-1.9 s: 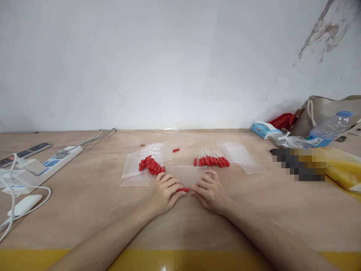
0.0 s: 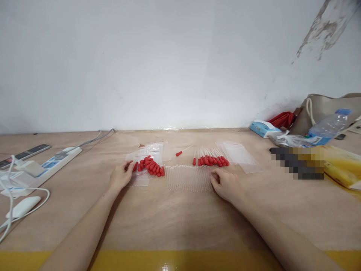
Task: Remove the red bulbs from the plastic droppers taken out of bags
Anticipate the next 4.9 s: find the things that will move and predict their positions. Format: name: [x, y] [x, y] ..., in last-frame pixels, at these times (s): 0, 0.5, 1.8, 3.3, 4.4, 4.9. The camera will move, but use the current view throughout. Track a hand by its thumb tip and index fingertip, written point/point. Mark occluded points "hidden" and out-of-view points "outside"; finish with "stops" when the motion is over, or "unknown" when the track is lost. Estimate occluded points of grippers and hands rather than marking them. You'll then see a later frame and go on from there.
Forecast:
red rubber bulb: [179, 154] [179, 154] [178, 194] hidden [162, 164] [162, 164]
clear dropper tube: [188, 148] [188, 148] [190, 194] [213, 179] hidden hidden
red rubber bulb: [194, 162] [194, 162] [194, 162] [194, 162] [173, 175] [175, 187]
clear dropper tube: [195, 153] [195, 153] [195, 153] [195, 153] [188, 176] [188, 190]
left hand: [133, 163]/[133, 162] [176, 159]/[175, 158] [180, 195]/[180, 192] [168, 157]/[166, 159] [167, 178]/[168, 178] [169, 190]/[172, 191]
right hand: [214, 176]/[211, 176] [214, 171]/[213, 173] [190, 195]/[188, 193] [217, 178]/[213, 173] [214, 171]/[213, 163] [189, 192]/[185, 186]

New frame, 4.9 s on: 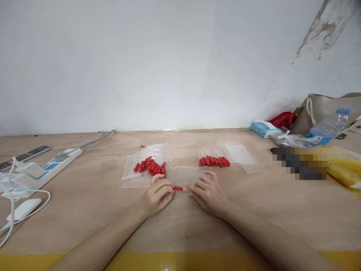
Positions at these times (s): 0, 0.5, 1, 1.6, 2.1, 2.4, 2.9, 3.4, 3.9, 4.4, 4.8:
red rubber bulb: [177, 188] [180, 196] [168, 186] hidden hidden hidden hidden hidden hidden hidden hidden
clear dropper tube: [190, 190] [191, 197] [202, 186] [218, 179] hidden hidden hidden hidden hidden hidden hidden
red rubber bulb: hidden hidden hidden hidden hidden [198, 162] [187, 159] [179, 193] [180, 197] [181, 203] [157, 172]
clear dropper tube: hidden hidden hidden hidden hidden hidden [190, 150] [191, 190] [190, 197] [192, 201] [209, 172]
left hand: [170, 191]/[174, 193] [179, 198]/[177, 199] [167, 188]/[170, 188] [161, 158]/[159, 158] [191, 162]/[186, 162] [205, 167]/[200, 164] [189, 161]/[189, 155] [171, 198]/[177, 193] [179, 197]/[178, 199] [179, 202]/[177, 207] [151, 177]/[157, 174]
right hand: [190, 193]/[187, 187] [192, 196]/[189, 196] [206, 187]/[201, 186] [224, 176]/[220, 173] [216, 176]/[216, 174] [216, 176]/[215, 175] [216, 172]/[217, 173] [193, 192]/[188, 185] [191, 197]/[189, 196] [194, 200]/[191, 202] [213, 176]/[207, 174]

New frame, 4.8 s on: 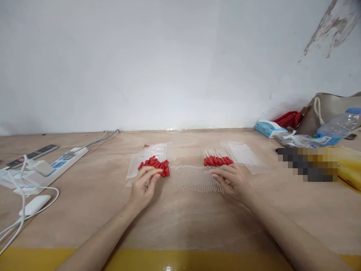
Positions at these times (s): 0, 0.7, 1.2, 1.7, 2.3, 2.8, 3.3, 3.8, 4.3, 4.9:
red rubber bulb: [161, 172] [136, 162] hidden hidden hidden hidden hidden hidden hidden hidden
clear dropper tube: [213, 172] [222, 179] hidden hidden hidden hidden hidden hidden hidden hidden
red rubber bulb: hidden hidden [205, 162] [209, 161] [174, 172] [184, 186] [186, 198] [164, 175] [139, 158] hidden
clear dropper tube: hidden hidden hidden hidden [188, 163] [197, 184] [197, 198] [214, 173] [225, 178] [223, 179]
left hand: [156, 176]/[160, 173] [141, 163]/[139, 160] [184, 164]/[184, 161] [213, 161]/[212, 162] [172, 177]/[174, 173] [179, 191]/[184, 187] [185, 197]/[188, 198] [160, 177]/[164, 174] [141, 161]/[138, 158] [134, 158]/[135, 155]
right hand: [217, 176]/[211, 174] [230, 177]/[223, 174] [223, 173]/[219, 173] [224, 171]/[220, 173] [223, 171]/[220, 171] [200, 189]/[195, 180] [197, 197]/[194, 195] [216, 177]/[210, 174] [232, 176]/[228, 174] [225, 172]/[225, 178]

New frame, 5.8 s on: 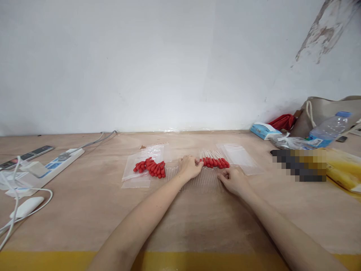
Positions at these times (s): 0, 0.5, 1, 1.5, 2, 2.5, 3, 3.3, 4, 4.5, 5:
red rubber bulb: [201, 161] [180, 180] [178, 192] [179, 198] [134, 159] hidden hidden hidden hidden hidden hidden
clear dropper tube: hidden [195, 174] [190, 193] [190, 199] [210, 177] [207, 180] hidden hidden hidden hidden hidden
red rubber bulb: hidden hidden hidden hidden hidden hidden hidden [203, 161] [186, 167] [184, 192] [184, 199]
clear dropper tube: hidden hidden hidden hidden hidden hidden hidden hidden [195, 158] [196, 192] [193, 199]
left hand: [202, 162]/[199, 166] [178, 183]/[177, 181] [179, 194]/[181, 185] [176, 197]/[177, 198] [135, 161]/[133, 154] [135, 160]/[134, 158] [194, 168]/[192, 167] [206, 165]/[206, 162] [181, 172]/[183, 169] [179, 198]/[185, 190] [182, 200]/[184, 202]
right hand: [220, 174]/[224, 180] [214, 173]/[215, 161] [190, 194]/[187, 190] [195, 199]/[189, 197] [214, 174]/[211, 174] [206, 180]/[205, 179] [216, 171]/[217, 175] [219, 169]/[219, 175] [216, 170]/[215, 168] [194, 192]/[190, 189] [193, 198]/[190, 198]

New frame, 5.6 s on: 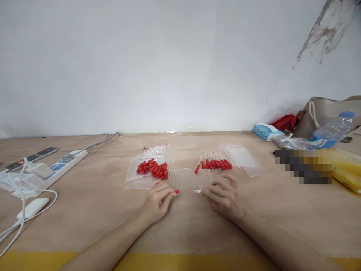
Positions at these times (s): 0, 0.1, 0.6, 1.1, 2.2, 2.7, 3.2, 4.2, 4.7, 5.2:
red rubber bulb: [177, 192] [165, 179] [146, 160] hidden hidden hidden hidden hidden hidden hidden
clear dropper tube: [202, 193] [212, 181] [213, 180] [211, 181] hidden hidden hidden hidden hidden hidden
red rubber bulb: [197, 169] [197, 169] [197, 169] [197, 169] [179, 191] [184, 196] [185, 201] hidden hidden hidden
clear dropper tube: [201, 160] [201, 160] [201, 160] [201, 160] [194, 192] [194, 197] [195, 202] [215, 182] hidden hidden
red rubber bulb: hidden hidden hidden hidden [203, 165] [203, 165] [203, 165] [203, 165] [203, 165] [191, 175]
clear dropper tube: hidden hidden hidden hidden [201, 156] [201, 156] [201, 156] [201, 156] [199, 165] [196, 175]
left hand: [175, 194]/[177, 196] [163, 181]/[167, 179] [149, 162]/[146, 160] [164, 165]/[164, 165] [177, 192]/[176, 192] [185, 197]/[185, 196] [185, 201]/[185, 202] [168, 154]/[165, 157] [204, 162]/[198, 166] [201, 158]/[197, 161]
right hand: [208, 190]/[199, 190] [213, 181]/[206, 177] [215, 175]/[211, 174] [207, 180]/[207, 177] [197, 195]/[192, 184] [194, 197]/[191, 195] [200, 201]/[189, 200] [218, 180]/[214, 177] [225, 175]/[228, 176] [223, 173]/[224, 175]

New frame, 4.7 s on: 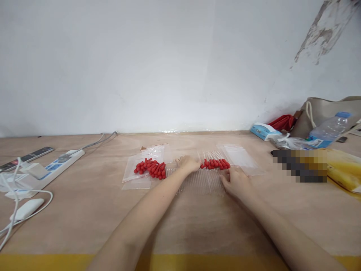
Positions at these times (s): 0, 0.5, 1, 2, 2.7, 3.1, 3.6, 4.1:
red rubber bulb: [202, 165] [189, 175] [173, 187] [162, 185] [140, 176] [141, 175] hidden hidden
clear dropper tube: [197, 165] [194, 175] [191, 187] [203, 184] [213, 181] [210, 181] hidden hidden
left hand: [202, 162]/[196, 166] [199, 158]/[196, 161] [173, 188]/[175, 185] [162, 186]/[165, 184] [147, 177]/[143, 176] [148, 176]/[148, 173] [156, 183]/[159, 182] [163, 187]/[165, 186]
right hand: [223, 174]/[226, 175] [221, 173]/[222, 175] [199, 189]/[196, 177] [206, 187]/[199, 183] [218, 178]/[215, 175] [216, 181]/[212, 176] [217, 166]/[216, 163] [219, 162]/[217, 159]

